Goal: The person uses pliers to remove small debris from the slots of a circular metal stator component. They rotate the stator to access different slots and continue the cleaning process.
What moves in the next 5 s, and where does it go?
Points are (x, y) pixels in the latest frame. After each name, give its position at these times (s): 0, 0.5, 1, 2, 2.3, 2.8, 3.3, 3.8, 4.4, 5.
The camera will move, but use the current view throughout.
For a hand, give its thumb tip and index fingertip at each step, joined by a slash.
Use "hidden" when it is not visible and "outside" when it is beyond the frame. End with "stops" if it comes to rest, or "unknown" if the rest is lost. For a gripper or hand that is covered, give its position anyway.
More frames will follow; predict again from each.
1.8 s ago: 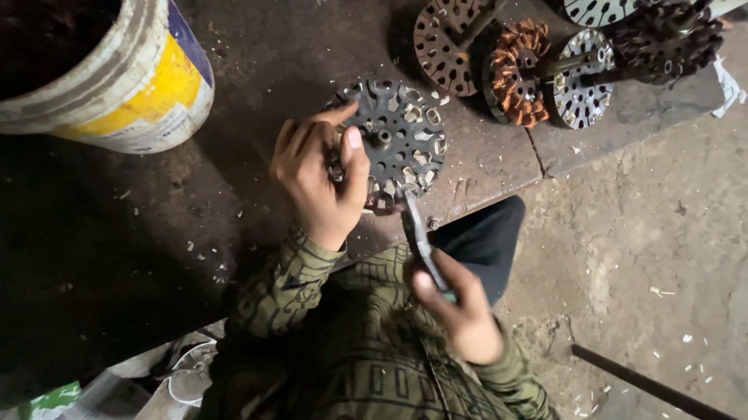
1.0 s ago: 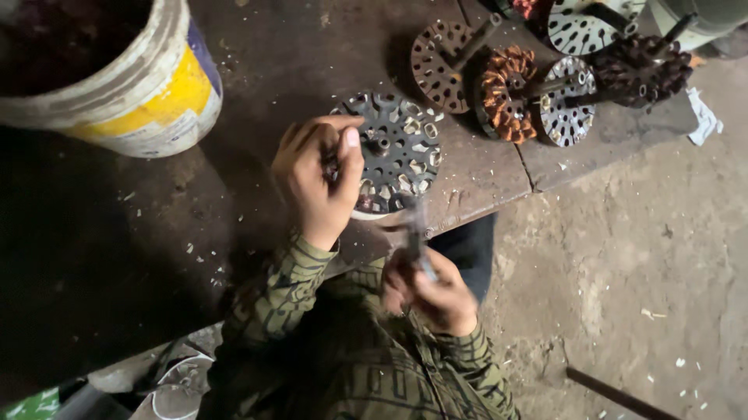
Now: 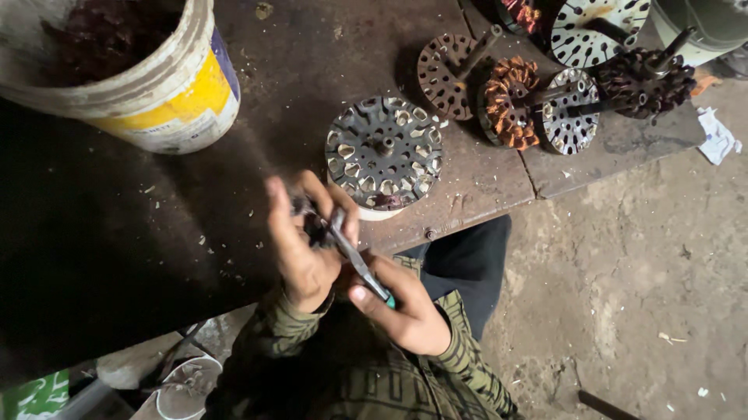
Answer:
round slotted metal stator with shaft: (383, 152) (381, 158) (382, 142) (396, 143) (396, 143) (396, 131) (400, 130) (396, 133) (396, 134) (405, 144)
needle-nose pliers with green grip: (354, 257) (418, 255) (417, 243) (445, 227) (441, 227) (445, 221) (442, 215) (428, 221) (415, 236) (432, 228)
small dark copper wire coil: (389, 201) (386, 206) (395, 199) (412, 187) (406, 190) (410, 175) (412, 175) (417, 174) (417, 177) (409, 193)
left hand: (265, 182)/(320, 211) (354, 131)/(365, 159) (373, 137)/(364, 160) (155, 33)/(146, 40) unknown
right hand: (357, 294)/(360, 289) (436, 313)/(417, 298) (434, 299)/(434, 286) (459, 274)/(455, 259) (456, 270)/(449, 258) (457, 262)/(448, 255) (471, 257)/(463, 241) (428, 277)/(419, 267) (437, 295)/(408, 279) (445, 267)/(435, 235)

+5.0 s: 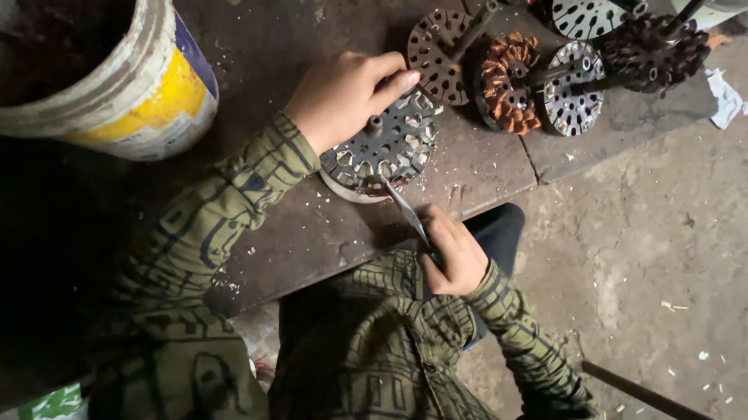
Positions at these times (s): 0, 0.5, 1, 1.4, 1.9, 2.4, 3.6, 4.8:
round slotted metal stator with shaft: (378, 136) (377, 134) (378, 130) (375, 132) (381, 143) (381, 143) (360, 200) (257, 235)
needle-nose pliers with green grip: (414, 222) (416, 225) (409, 219) (408, 224) (396, 241) (360, 277) hidden (400, 306)
small dark copper wire coil: (386, 188) (382, 186) (376, 181) (381, 182) (361, 196) hidden hidden hidden
left hand: (416, 79)/(397, 78) (415, 77)/(401, 75) (420, 74)/(407, 70) (418, 76)/(406, 70) (401, 106)/(403, 86) (242, 161)/(244, 163) (360, 203)/(363, 180) (238, 231)/(239, 213)
right hand: (428, 262)/(416, 230) (430, 274)/(413, 250) (420, 269)/(427, 223) (422, 297)/(407, 260) (403, 293)/(399, 265) (396, 341)/(360, 312) (515, 266)/(544, 270) (351, 293)/(377, 265)

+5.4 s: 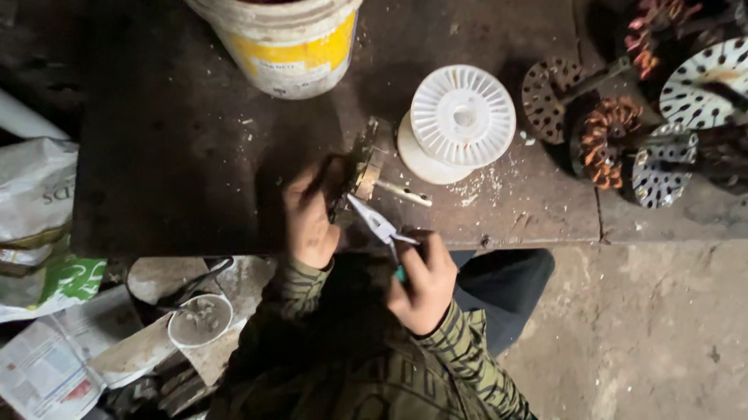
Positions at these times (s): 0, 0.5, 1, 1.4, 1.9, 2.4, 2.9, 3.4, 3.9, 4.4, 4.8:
round slotted metal stator with shaft: (362, 173) (337, 150) (315, 153) (316, 158) (318, 156) (310, 159) (317, 163) (320, 161) (329, 181) (327, 192) (325, 195)
needle-nose pliers with green grip: (385, 232) (388, 240) (384, 225) (380, 227) (366, 228) (365, 236) (409, 237) (428, 239) (372, 250) (442, 278) (398, 270)
left hand: (334, 165)/(343, 153) (286, 126)/(301, 127) (295, 180)/(261, 142) (297, 190)/(267, 148) (304, 191)/(272, 147) (297, 193)/(264, 151) (300, 196)/(267, 150) (299, 198)/(270, 150) (298, 200)/(283, 198) (294, 181)/(286, 164) (290, 176)/(287, 163)
right hand: (396, 274)/(398, 241) (400, 276)/(384, 258) (400, 265)/(387, 249) (411, 254)/(386, 239) (400, 258)/(378, 250) (400, 258)/(378, 252) (433, 283)/(415, 271) (406, 268)/(398, 260) (395, 271)/(385, 282) (411, 287)/(410, 276) (407, 292)/(422, 273)

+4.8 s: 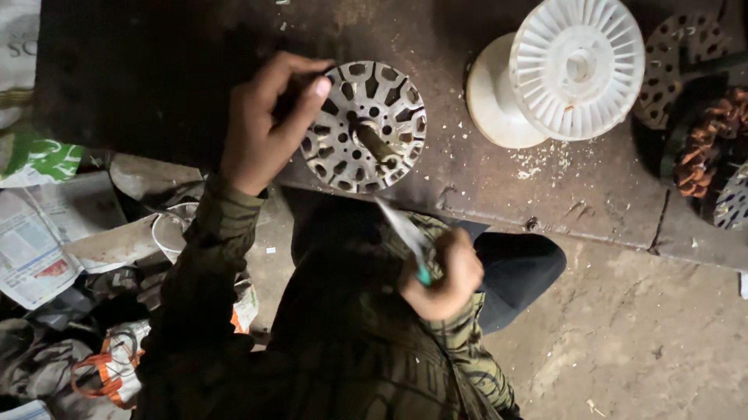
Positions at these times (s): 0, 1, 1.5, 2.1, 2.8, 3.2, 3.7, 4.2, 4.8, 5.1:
round slotted metal stator with shaft: (363, 126) (352, 128) (362, 136) (352, 131) (361, 139) (353, 86) (336, 82) (333, 72) (335, 74) (356, 68)
needle-nose pliers with green grip: (409, 236) (390, 211) (432, 240) (428, 242) (423, 246) (382, 214) (374, 165) (398, 183) (374, 180) (384, 212)
small beige insulation piece: hidden hidden hidden hidden hidden hidden hidden hidden (359, 86) (411, 115)
left hand: (324, 86)/(325, 68) (343, 125)/(328, 64) (357, 215)/(344, 172) (348, 182)/(356, 151) (353, 168)/(380, 135) (355, 94)/(366, 49) (331, 99)/(343, 55) (330, 93)/(337, 52) (330, 98)/(339, 38) (341, 102)/(338, 34)
right hand: (411, 262)/(436, 248) (400, 260)/(415, 240) (412, 263)/(413, 260) (412, 265)/(412, 258) (401, 270)/(400, 270) (371, 251)/(350, 237) (366, 211)/(348, 204) (388, 214)/(382, 227) (389, 217)/(376, 229) (389, 240)/(354, 242)

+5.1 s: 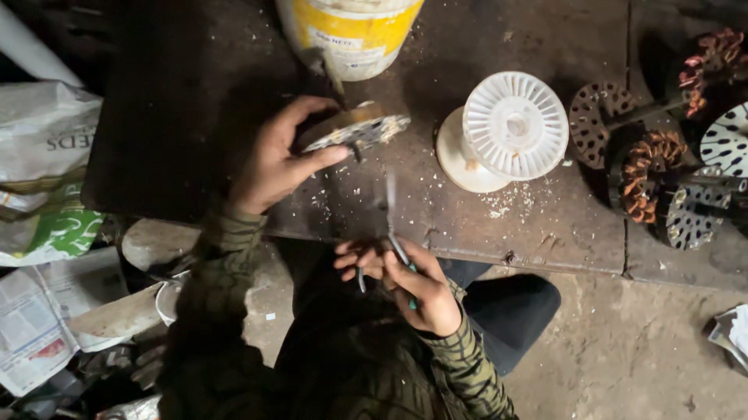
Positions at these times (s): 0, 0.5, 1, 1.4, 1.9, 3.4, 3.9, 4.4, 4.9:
round slotted metal stator with shaft: (353, 128) (356, 133) (364, 132) (366, 130) (364, 133) (365, 130) (362, 140) (361, 143) (370, 148)
needle-nose pliers with green grip: (387, 231) (375, 196) (398, 224) (374, 202) (375, 196) (374, 201) (379, 205) (378, 207) (424, 239)
small beige insulation piece: (400, 159) (471, 187) stops
small beige insulation piece: hidden hidden (433, 184) (409, 186) stops
left hand: (345, 153)/(338, 108) (346, 155)/(350, 119) (358, 155)/(347, 116) (352, 153)/(350, 116) (350, 158)/(348, 115) (352, 152)/(346, 123) (354, 157)/(350, 123) (351, 161)/(348, 131) (368, 169)/(322, 104)
right hand: (393, 253)/(364, 259) (391, 220)/(372, 239) (398, 239)/(369, 248) (384, 220)/(363, 244) (388, 213)/(368, 239) (380, 217)/(371, 246) (379, 227)/(367, 243) (379, 226)/(368, 248) (431, 233)/(410, 249)

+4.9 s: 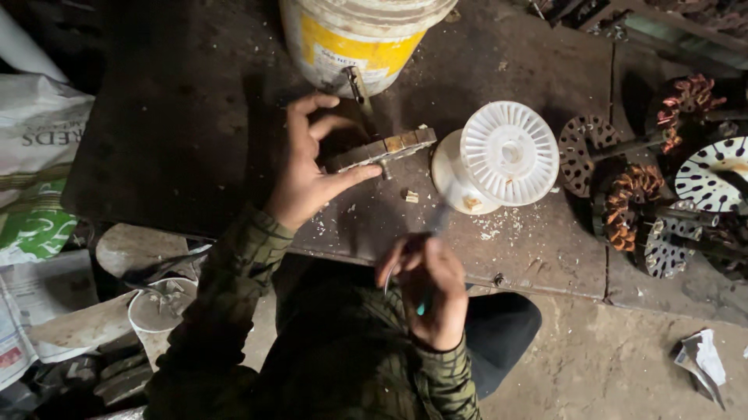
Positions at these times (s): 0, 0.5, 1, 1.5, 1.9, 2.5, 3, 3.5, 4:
round slotted metal stator with shaft: (380, 150) (375, 150) (378, 144) (384, 149) (388, 140) (374, 132) (380, 135) (389, 136) (385, 154)
needle-nose pliers with green grip: (430, 245) (423, 234) (384, 214) (446, 256) (429, 228) (375, 212) (461, 243) (405, 223) (365, 236)
small beige insulation piece: hidden hidden hidden hidden hidden hidden (517, 189) (467, 209) (467, 209)
left hand: (376, 171)/(334, 105) (366, 165)/(346, 146) (360, 163)/(347, 95) (375, 162)/(345, 97) (377, 161)/(359, 137) (359, 146)/(356, 115) (369, 153)/(346, 111) (374, 158)/(358, 133) (359, 143)/(368, 109)
right hand: (438, 238)/(416, 254) (413, 291)/(395, 260) (394, 283)/(370, 264) (413, 294)/(422, 277) (403, 282)/(408, 266) (383, 279)/(360, 259) (411, 282)/(418, 266) (378, 275)/(378, 262) (363, 291)/(350, 280)

